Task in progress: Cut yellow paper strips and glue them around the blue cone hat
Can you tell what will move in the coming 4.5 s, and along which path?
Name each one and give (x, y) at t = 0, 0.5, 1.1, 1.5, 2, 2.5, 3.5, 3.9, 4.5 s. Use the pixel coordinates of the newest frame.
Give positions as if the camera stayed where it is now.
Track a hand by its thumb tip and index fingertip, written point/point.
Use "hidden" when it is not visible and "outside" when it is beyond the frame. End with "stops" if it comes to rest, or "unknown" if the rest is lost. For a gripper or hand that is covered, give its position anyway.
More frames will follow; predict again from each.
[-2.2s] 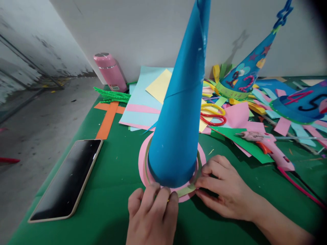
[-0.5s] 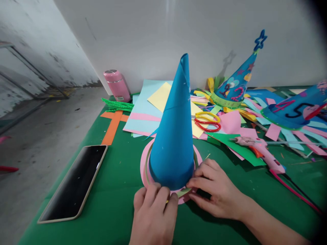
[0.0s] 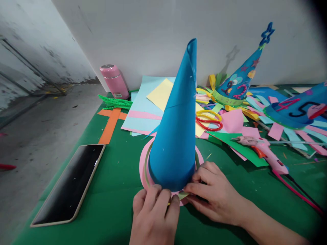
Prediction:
yellow paper strip: (182, 195) (174, 200) (179, 199) (179, 200) (171, 203) (179, 199) (184, 192) (183, 193) (181, 196)
left hand: (173, 203)/(179, 199) (159, 216)/(160, 207) (168, 209)/(172, 207) (168, 213)/(172, 203) (144, 237)/(147, 214) (175, 206)/(176, 204) (173, 200)/(178, 201) unknown
right hand: (190, 197)/(185, 194) (190, 194)/(184, 195) (189, 195)/(185, 196) (190, 196)/(185, 196) (191, 195)/(185, 196) (190, 196)/(186, 196) (201, 187)/(194, 183) (195, 190)/(191, 190) (188, 197)/(186, 197)

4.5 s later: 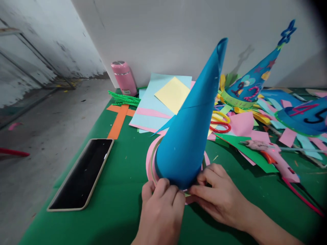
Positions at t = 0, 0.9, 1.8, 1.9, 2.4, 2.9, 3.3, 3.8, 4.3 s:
yellow paper strip: (187, 195) (185, 195) (187, 197) (187, 197) (188, 196) (194, 199) (198, 199) (200, 206) (211, 203)
left hand: (180, 194)/(181, 205) (177, 200)/(181, 202) (176, 203)/(179, 201) (177, 204)/(180, 202) (178, 202)/(179, 201) (183, 208)/(183, 203) (185, 216)/(184, 207) (194, 233)/(190, 204) (182, 209)/(188, 196)
right hand: (195, 197)/(192, 196) (195, 195)/(190, 192) (196, 196)/(190, 191) (196, 197)/(191, 190) (198, 197)/(193, 188) (208, 198)/(200, 187) (225, 204)/(218, 189) (205, 212)/(196, 197) (217, 211)/(205, 196)

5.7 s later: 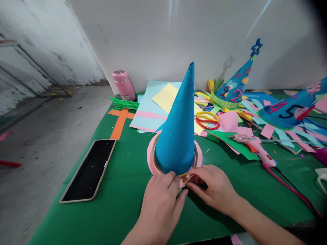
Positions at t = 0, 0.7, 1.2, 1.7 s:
yellow paper strip: (184, 181) (183, 176) (178, 175) (177, 175)
left hand: (183, 188)/(184, 181) (174, 185)/(181, 181) (167, 177)/(171, 174) (166, 174)/(169, 180)
right hand: (189, 183)/(188, 176) (192, 176)/(186, 170) (190, 173)/(185, 172) (187, 172)/(184, 173)

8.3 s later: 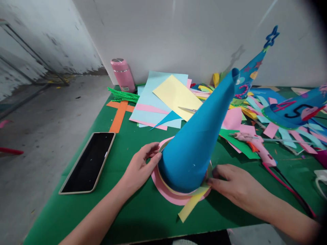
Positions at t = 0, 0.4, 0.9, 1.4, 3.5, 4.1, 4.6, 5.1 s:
yellow paper strip: (197, 195) (195, 197) (196, 198) (195, 197) (181, 194) (187, 189) (194, 183) (198, 179)
left hand: (161, 154)/(161, 145) (155, 182)/(163, 170) (163, 197)/(173, 187) (163, 198)/(174, 190) (151, 185)/(152, 163) (180, 198)/(182, 187) (189, 184)/(189, 190) (190, 187)/(191, 187)
right hand: (214, 183)/(209, 184) (214, 185)/(209, 186) (210, 189)/(206, 192) (208, 190)/(206, 194) (205, 185)/(201, 188) (200, 183)/(197, 184) (199, 182)/(198, 184) (210, 179)/(205, 172)

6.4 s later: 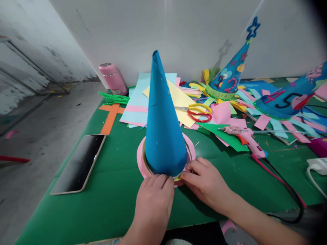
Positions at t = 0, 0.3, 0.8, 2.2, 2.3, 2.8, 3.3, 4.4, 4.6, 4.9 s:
yellow paper strip: (177, 179) (177, 179) (177, 178) (175, 181) (176, 180) (177, 179) (179, 181) (179, 157) (180, 158) (182, 157)
left hand: (170, 183)/(173, 184) (170, 183)/(173, 188) (172, 184)/(174, 187) (171, 185)/(175, 183) (171, 184)/(175, 183) (172, 183)/(176, 184) (174, 187)/(175, 193) (173, 161)/(175, 166) (174, 161)/(175, 167) (175, 164)/(176, 169)
right hand: (183, 179)/(180, 179) (183, 180)/(180, 180) (183, 179)/(180, 178) (181, 181)/(181, 182) (181, 182)/(181, 182) (185, 181)/(181, 179) (201, 184)/(194, 176) (268, 143)/(269, 140) (267, 147)/(266, 145) (258, 143)/(257, 140)

